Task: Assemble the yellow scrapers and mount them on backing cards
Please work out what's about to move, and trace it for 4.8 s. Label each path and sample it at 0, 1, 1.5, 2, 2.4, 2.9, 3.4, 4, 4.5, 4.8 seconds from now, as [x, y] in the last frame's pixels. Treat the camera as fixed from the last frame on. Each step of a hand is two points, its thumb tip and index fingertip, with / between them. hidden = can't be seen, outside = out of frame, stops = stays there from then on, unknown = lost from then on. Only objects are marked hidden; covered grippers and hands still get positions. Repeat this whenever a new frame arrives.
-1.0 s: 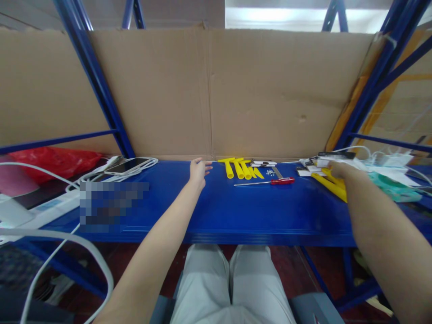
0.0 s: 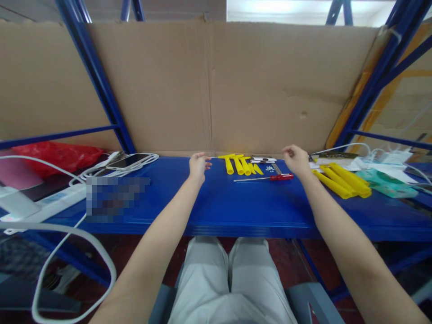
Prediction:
yellow T-shaped scraper handle: [228, 165] [224, 165] [216, 167] [214, 169] [214, 170] [214, 178] stops
red-handled screwdriver: [271, 178] [271, 178] [271, 178] [271, 178] [271, 178] [271, 178] [268, 178] [278, 176] stops
left hand: [206, 159]/[204, 153] [226, 173]/[227, 171] [214, 174]/[212, 168] [210, 175]/[211, 166] [213, 178]/[222, 169] [219, 174]/[222, 168] [213, 178]/[222, 170] [217, 179]/[225, 172] stops
right hand: [287, 152]/[284, 150] [273, 165]/[268, 166] [272, 165]/[267, 168] [272, 166]/[266, 168] [271, 167]/[266, 169] [271, 169]/[265, 170] [266, 176]/[266, 176] [280, 173]/[277, 172] [279, 170]/[281, 173] [276, 173]/[281, 174]

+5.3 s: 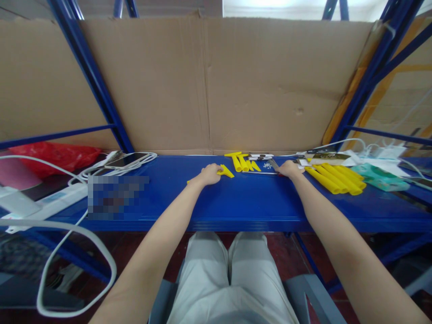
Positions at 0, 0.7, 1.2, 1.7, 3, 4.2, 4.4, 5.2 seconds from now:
yellow T-shaped scraper handle: [210, 176] [210, 175] [210, 175] [210, 175] [210, 175] [217, 170] [218, 170] [220, 173]
silver scraper blade: [275, 166] [278, 164] [265, 153] [244, 164] stops
left hand: [218, 175]/[224, 171] [217, 174]/[224, 170] [218, 172]/[224, 168] [218, 173]/[223, 167] [217, 173]/[223, 167] [225, 168]/[232, 161] [225, 168]/[232, 160] [228, 172]/[239, 165]
right hand: [273, 169]/[280, 170] [277, 164]/[284, 165] [272, 157]/[271, 159] [252, 165]/[253, 169] [250, 170]/[254, 172] [244, 173]/[247, 173] [244, 174]/[247, 173] [243, 176]/[247, 177]

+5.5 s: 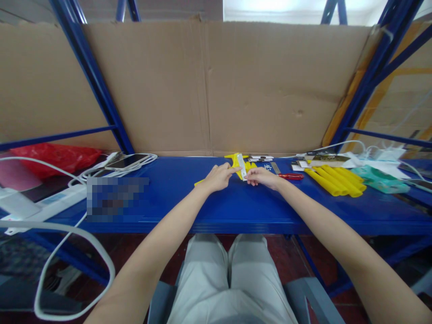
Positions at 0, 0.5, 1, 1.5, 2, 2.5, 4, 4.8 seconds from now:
yellow T-shaped scraper handle: [220, 176] [221, 177] [220, 177] [220, 178] [220, 179] [223, 183] [210, 179] [212, 179]
silver scraper blade: [242, 167] [245, 168] [245, 168] [244, 169] [245, 174] [250, 177] [230, 172] [232, 171]
left hand: [230, 174]/[240, 168] [233, 176]/[244, 170] [234, 177]/[244, 170] [235, 176]/[241, 170] [236, 179]/[244, 171] [240, 183]/[249, 175] [225, 175]/[229, 169] [226, 174]/[233, 168]
right hand: [244, 178]/[247, 179] [241, 175]/[247, 178] [241, 174]/[248, 179] [239, 175]/[248, 180] [243, 173]/[245, 173] [244, 169]/[250, 173] [266, 165]/[263, 167] [254, 169]/[255, 166]

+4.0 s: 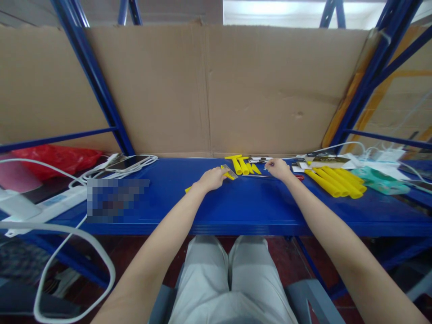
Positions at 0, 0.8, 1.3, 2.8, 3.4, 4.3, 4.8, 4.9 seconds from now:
yellow plastic clamp plate: [257, 169] [254, 167] [262, 159] [245, 166] [236, 173] [237, 174] stops
left hand: [225, 176]/[230, 170] [227, 175]/[233, 169] [226, 176]/[233, 167] [228, 178]/[232, 165] [230, 180]/[232, 161] [231, 180]/[233, 161] [231, 180]/[235, 163] [231, 179]/[236, 166]
right hand: [266, 166]/[263, 168] [255, 170]/[255, 167] [264, 153]/[264, 155] [244, 163]/[247, 158] [234, 169]/[237, 164] [235, 170]/[236, 166] [234, 171]/[236, 162] [234, 170]/[236, 162]

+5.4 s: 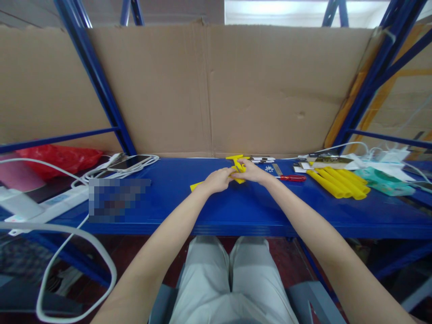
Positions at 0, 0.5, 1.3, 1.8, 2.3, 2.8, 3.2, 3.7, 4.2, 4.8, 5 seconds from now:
silver scraper blade: hidden hidden hidden hidden [245, 176] [240, 168] [236, 161] [230, 152] [233, 156] hidden hidden
yellow plastic clamp plate: [239, 177] [239, 178] [239, 178] [240, 178] [241, 177] [243, 179] [244, 178] [228, 156] [230, 161] [242, 174] [243, 175]
left hand: [231, 178]/[236, 173] [232, 181]/[236, 176] [233, 181]/[236, 177] [233, 180]/[236, 177] [234, 180]/[239, 177] [237, 180]/[242, 176] [237, 180]/[242, 175] [225, 160]/[229, 165] [225, 164]/[228, 170] [234, 176]/[239, 170] [235, 177]/[240, 172]
right hand: [233, 174]/[234, 161] [272, 166]/[265, 163] [271, 171]/[263, 168] [266, 170]/[263, 172] [258, 166]/[259, 168] [242, 166]/[243, 168] [242, 167]/[243, 170] [249, 157]/[250, 158] [248, 157]/[249, 160] [244, 160]/[245, 162] [242, 162]/[244, 165]

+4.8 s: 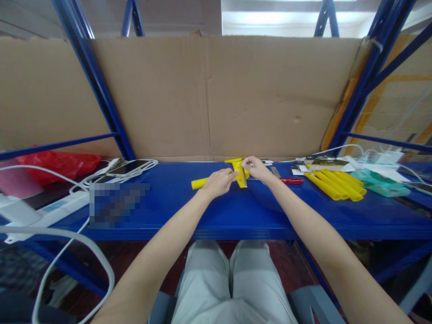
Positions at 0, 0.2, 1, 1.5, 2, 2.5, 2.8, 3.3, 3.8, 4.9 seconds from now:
yellow T-shaped scraper handle: [218, 181] [219, 181] [218, 182] [215, 179] [214, 179] [213, 179] [213, 177] [201, 173] [212, 186] [213, 189]
yellow plastic clamp plate: [241, 177] [242, 178] [242, 179] [237, 171] [235, 172] [235, 173] [234, 167] [205, 150] [220, 166] [225, 169]
left hand: [233, 179]/[238, 174] [234, 180]/[239, 175] [234, 181]/[239, 175] [230, 176]/[233, 172] [229, 177]/[232, 164] [224, 176]/[231, 165] [225, 172]/[231, 162] [210, 157]/[207, 159] [225, 172]/[223, 171] [227, 176]/[227, 174]
right hand: [243, 164]/[243, 166] [241, 166]/[242, 169] [240, 168]/[240, 169] [237, 169]/[235, 168] [235, 173]/[236, 171] [232, 173]/[236, 172] [244, 162]/[245, 166] [274, 171]/[269, 171] [268, 170]/[267, 171] [267, 171]/[267, 172]

